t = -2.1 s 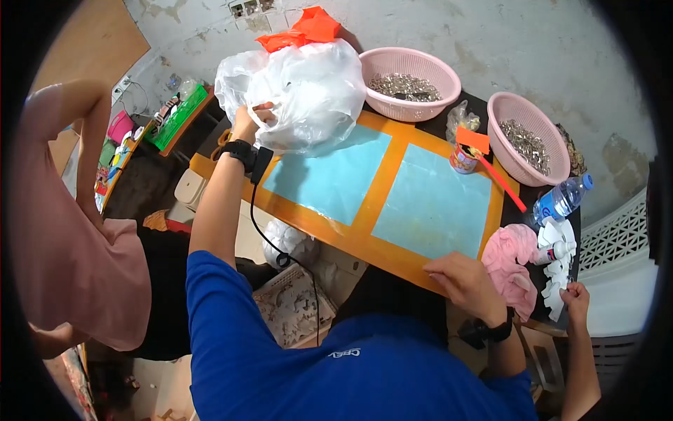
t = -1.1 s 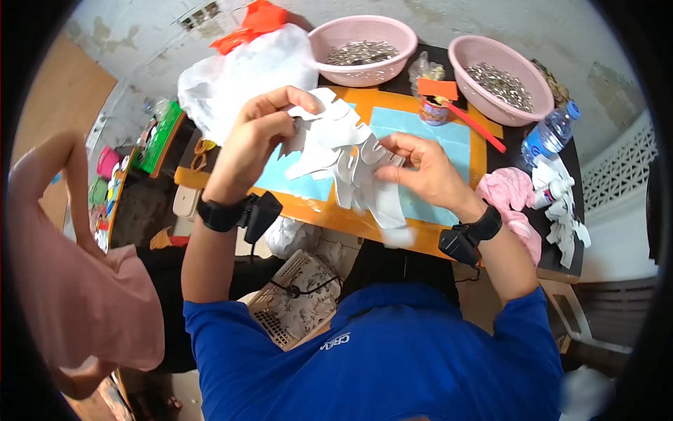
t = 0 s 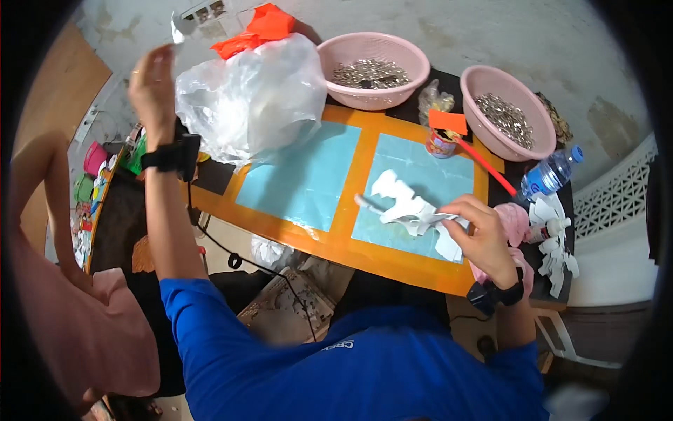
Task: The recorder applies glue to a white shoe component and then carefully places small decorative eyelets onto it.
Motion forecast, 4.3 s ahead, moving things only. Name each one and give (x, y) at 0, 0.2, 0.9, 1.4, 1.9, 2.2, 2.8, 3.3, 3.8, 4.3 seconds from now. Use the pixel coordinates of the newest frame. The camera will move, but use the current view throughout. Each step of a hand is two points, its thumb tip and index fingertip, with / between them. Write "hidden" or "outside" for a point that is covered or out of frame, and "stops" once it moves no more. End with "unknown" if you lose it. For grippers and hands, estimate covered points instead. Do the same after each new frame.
white notched shoe component: (402, 196) (388, 207) (415, 199) (428, 205) (411, 176) (425, 185) (426, 231) (440, 222) (445, 220) (431, 228)
white notched shoe component: (412, 219) (409, 223) (432, 247) (434, 248) (428, 242) (435, 246) (341, 193) (339, 179) stops
white notched shoe component: (181, 27) (227, 82) stops
left hand: (162, 57)/(166, 47) (241, 105)/(241, 92) (375, 244)/(387, 216) (387, 207)/(404, 193) (369, 199)/(384, 180) (397, 248)/(419, 226) (281, 202)/(298, 191) (396, 243)/(411, 232) (402, 246)/(416, 224) (417, 169)/(430, 135)
right hand: (448, 223)/(445, 212) (439, 212)/(435, 204) (449, 247)/(443, 232) (447, 272)/(449, 243) (445, 251)/(442, 239) (437, 227)/(433, 208) (441, 239)/(437, 224) (464, 239)/(460, 231) (475, 211)/(483, 198) (471, 159)/(471, 145)

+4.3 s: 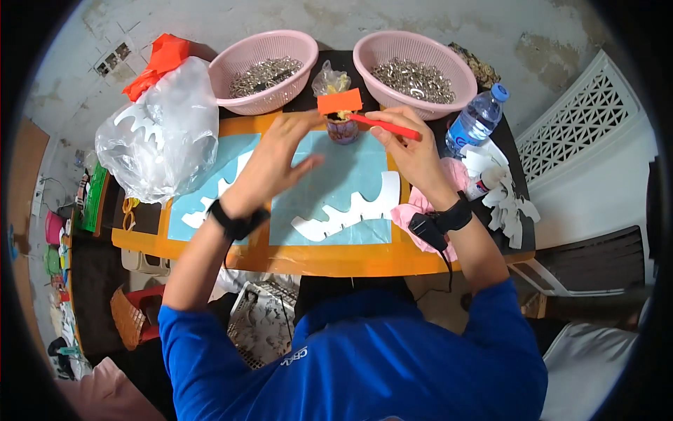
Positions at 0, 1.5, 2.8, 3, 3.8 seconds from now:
red-handled glue brush: (383, 125) (402, 111) (439, 64) (445, 45) (436, 149)
left hand: (319, 159)/(323, 120) (346, 133)/(349, 106) (339, 150)/(352, 100) (336, 156)/(350, 104) (341, 104)/(341, 76)
right hand: (373, 133)/(371, 118) (410, 106)/(402, 104) (481, 67)/(462, 68) (488, 56)/(467, 57) (484, 142)/(461, 139)

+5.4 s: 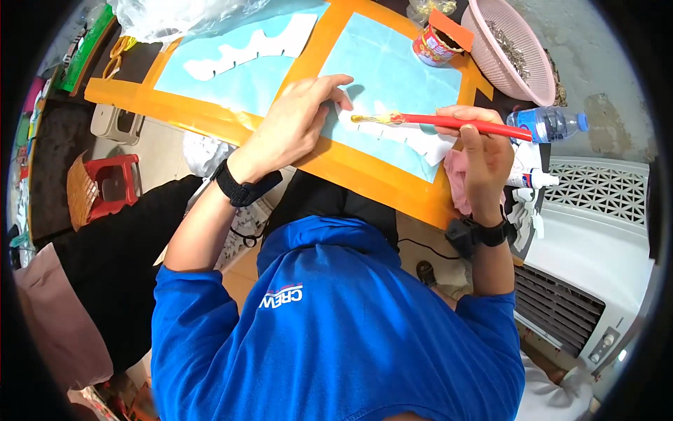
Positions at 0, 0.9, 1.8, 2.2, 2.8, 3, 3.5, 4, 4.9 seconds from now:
red-handled glue brush: (442, 121) (450, 150) (458, 151) (465, 156) (470, 157) (473, 154) (481, 165) (472, 190) (473, 219)
left hand: (319, 110)/(352, 80) (318, 110)/(351, 83) (341, 119)/(393, 80) (345, 117)/(395, 77) (350, 117)/(398, 79) (350, 116)/(401, 81) (350, 116)/(407, 82) (357, 117)/(435, 110) (365, 113)/(440, 100)
right hand: (462, 126)/(456, 113) (463, 161)/(459, 149) (466, 162)/(463, 149) (473, 165)/(472, 154) (485, 160)/(483, 150) (489, 158)/(488, 149) (493, 173)/(494, 164) (476, 203)/(482, 196) (474, 233)/(477, 229)

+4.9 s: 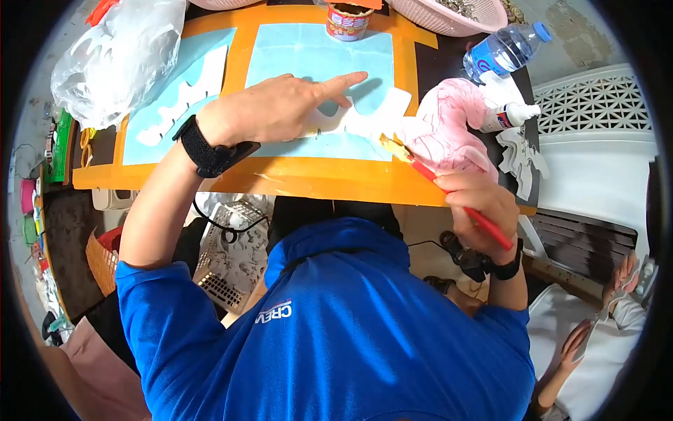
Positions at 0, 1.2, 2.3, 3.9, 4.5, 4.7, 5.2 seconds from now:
red-handled glue brush: (446, 186) (450, 2) outside (469, 124) (438, 144) (437, 156) (445, 173)
left hand: (299, 117)/(367, 72) (336, 30)/outside (345, 26)/outside (308, 96)/(371, 77) (330, 104)/(382, 90) (329, 103)/(380, 90) (336, 104)/(380, 89)
right hand: (453, 201)/(451, 196) (462, 1)/outside outside (509, 122)/(495, 112) (447, 150)/(441, 140) (446, 165)/(440, 155) (447, 187)/(447, 176)

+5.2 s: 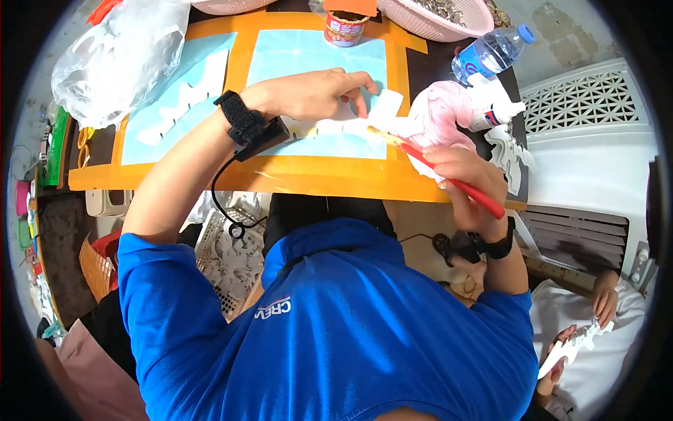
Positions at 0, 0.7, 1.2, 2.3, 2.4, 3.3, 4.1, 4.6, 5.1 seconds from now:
red-handled glue brush: (436, 166) (452, 163) (444, 183) (434, 187) (436, 190) (428, 166) (416, 161) (398, 154) (378, 151)
left hand: (332, 106)/(373, 91) (337, 106)/(372, 93) (327, 104)/(376, 95) (350, 109)/(374, 94) (351, 109)/(374, 94) (325, 101)/(373, 94) (328, 100)/(376, 83) (283, 113)/(317, 81) (285, 111)/(315, 81)
right hand: (439, 180)/(439, 169) (449, 180)/(455, 165) (444, 197)/(447, 186) (440, 191)/(448, 196) (443, 191)/(450, 196) (440, 166)/(444, 169) (425, 158)/(429, 163) (408, 156)/(415, 156) (387, 154)/(391, 149)

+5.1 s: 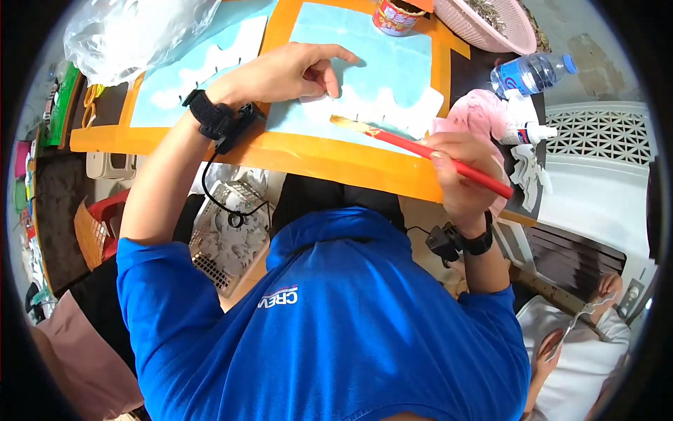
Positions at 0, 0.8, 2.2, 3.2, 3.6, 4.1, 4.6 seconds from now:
red-handled glue brush: (423, 151) (407, 148) (442, 162) (460, 162) (469, 175) (471, 165) (474, 188)
left hand: (323, 90)/(360, 65) (325, 91)/(362, 63) (329, 97)/(382, 75) (333, 97)/(392, 84) (331, 98)/(400, 93) (334, 96)/(398, 91) (331, 96)/(395, 91)
right hand: (430, 155)/(437, 151) (408, 154)/(417, 147) (445, 165)/(454, 164) (463, 163)/(472, 167) (471, 174)/(481, 178) (472, 167)/(481, 171) (482, 190)/(486, 190)

